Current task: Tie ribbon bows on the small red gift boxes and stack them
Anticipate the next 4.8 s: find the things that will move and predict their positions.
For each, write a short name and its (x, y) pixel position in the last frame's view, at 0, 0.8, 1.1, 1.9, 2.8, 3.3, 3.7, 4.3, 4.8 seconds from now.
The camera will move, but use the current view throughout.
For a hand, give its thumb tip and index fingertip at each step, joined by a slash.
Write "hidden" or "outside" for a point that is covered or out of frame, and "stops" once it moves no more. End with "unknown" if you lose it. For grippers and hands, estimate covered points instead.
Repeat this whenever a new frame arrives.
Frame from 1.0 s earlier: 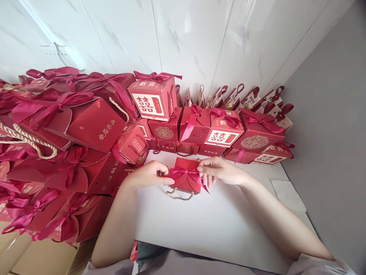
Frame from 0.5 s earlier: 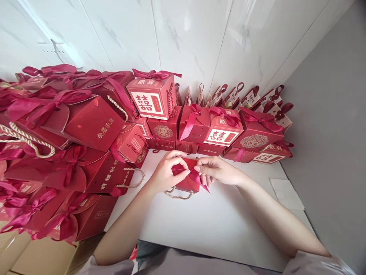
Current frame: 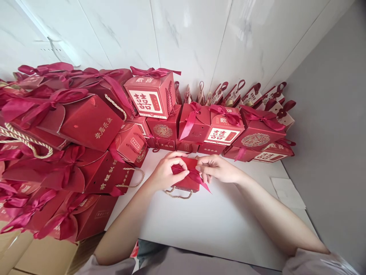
left hand: (187, 171)/(186, 172) (174, 163)/(171, 168) (175, 157)/(169, 167) (175, 169)/(177, 162) (181, 161)/(173, 173) (181, 163)/(170, 174) (179, 157)/(172, 169) (181, 162)/(170, 170) (184, 179)/(172, 172)
right hand: (196, 169)/(203, 175) (199, 168)/(203, 176) (198, 170)/(202, 177) (198, 168)/(204, 172) (199, 179)/(203, 186) (199, 182)/(203, 189) (199, 181)/(205, 189) (202, 184)/(211, 193) (204, 163)/(204, 167)

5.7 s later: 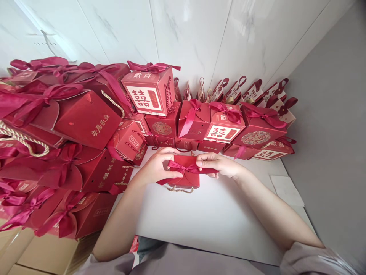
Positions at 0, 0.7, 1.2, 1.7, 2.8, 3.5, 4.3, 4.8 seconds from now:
left hand: (183, 176)/(181, 166) (182, 176)/(180, 167) (179, 171)/(176, 158) (172, 171)/(162, 180) (173, 156)/(172, 153) (189, 170)/(188, 170) (185, 169)/(184, 170) (174, 157)/(164, 165)
right hand: (197, 164)/(202, 170) (197, 164)/(201, 171) (196, 166)/(199, 171) (195, 165)/(195, 171) (200, 156)/(198, 169) (195, 162)/(202, 168) (197, 158)/(198, 168) (198, 156)/(201, 166)

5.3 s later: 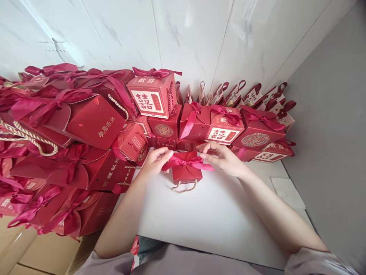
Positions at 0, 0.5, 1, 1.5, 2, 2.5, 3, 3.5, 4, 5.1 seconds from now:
small red gift box with ribbon bow and rope handles: (186, 168) (186, 175) (186, 176) (192, 172) (191, 169) stops
left hand: (174, 152)/(169, 162) (178, 157)/(174, 162) (172, 169)/(165, 175) (178, 163)/(173, 168) (176, 166)/(171, 170) (176, 179)/(171, 184) (178, 182)/(174, 185) (177, 179)/(178, 182) (177, 182)/(174, 184) (188, 162)/(185, 147)
right hand: (202, 156)/(204, 156) (198, 162)/(195, 162) (194, 167)/(193, 169) (194, 166)/(187, 161) (200, 171)/(190, 150) (200, 161)/(191, 153) (206, 167)/(209, 175) (202, 168)/(200, 176) (204, 158)/(209, 165) (201, 161)/(209, 165)

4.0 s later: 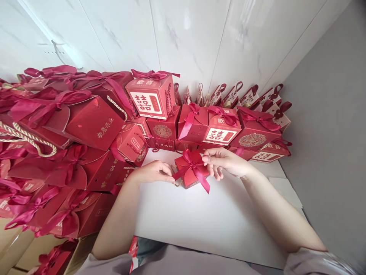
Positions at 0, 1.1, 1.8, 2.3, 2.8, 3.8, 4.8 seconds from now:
left hand: (176, 182)/(173, 185) (187, 163)/(183, 148) (187, 167)/(183, 162) (186, 165)/(184, 165) (186, 163)/(184, 164) (177, 158)/(175, 163) (185, 166)/(184, 166)
right hand: (202, 158)/(207, 165) (199, 162)/(207, 166) (199, 158)/(202, 157) (201, 172)/(209, 180) (185, 189)/(190, 203) (193, 157)/(199, 162) (195, 172)/(198, 169)

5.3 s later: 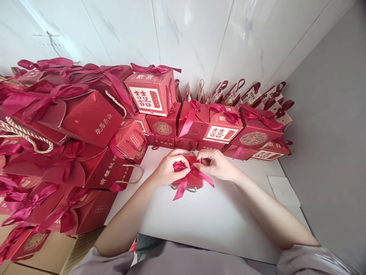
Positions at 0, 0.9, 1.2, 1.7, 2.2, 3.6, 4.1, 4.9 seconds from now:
small red gift box with ribbon bow and rope handles: (188, 172) (187, 169) (180, 164) (183, 162) (182, 167) (188, 166) (183, 160) (181, 165)
left hand: (189, 170)/(189, 170) (175, 157)/(168, 163) (169, 150)/(167, 149) (176, 182)/(179, 148) (177, 178)/(178, 143) (169, 162)/(174, 167) (181, 170)/(180, 145) (175, 159)/(185, 185)
right hand: (194, 165)/(204, 169) (198, 167)/(204, 165) (201, 155)/(200, 151) (195, 169)/(196, 143) (187, 180)/(193, 149) (202, 163)/(190, 157) (191, 172)/(199, 144) (197, 175)/(200, 149)

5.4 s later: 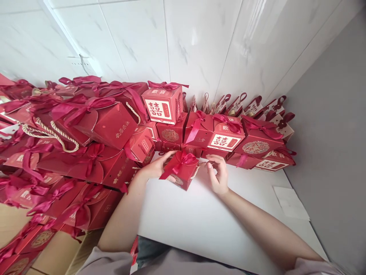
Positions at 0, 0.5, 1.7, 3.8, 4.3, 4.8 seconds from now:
small red gift box with ribbon bow and rope handles: (182, 169) (180, 168) hidden hidden (44, 266) hidden
left hand: (175, 181)/(179, 149) (168, 153)/(172, 158) unknown
right hand: (210, 166)/(208, 160) (209, 166)/(206, 175) (205, 163)/(203, 161) (198, 164)/(197, 162) (252, 138)/(254, 126) (262, 141)/(273, 115)

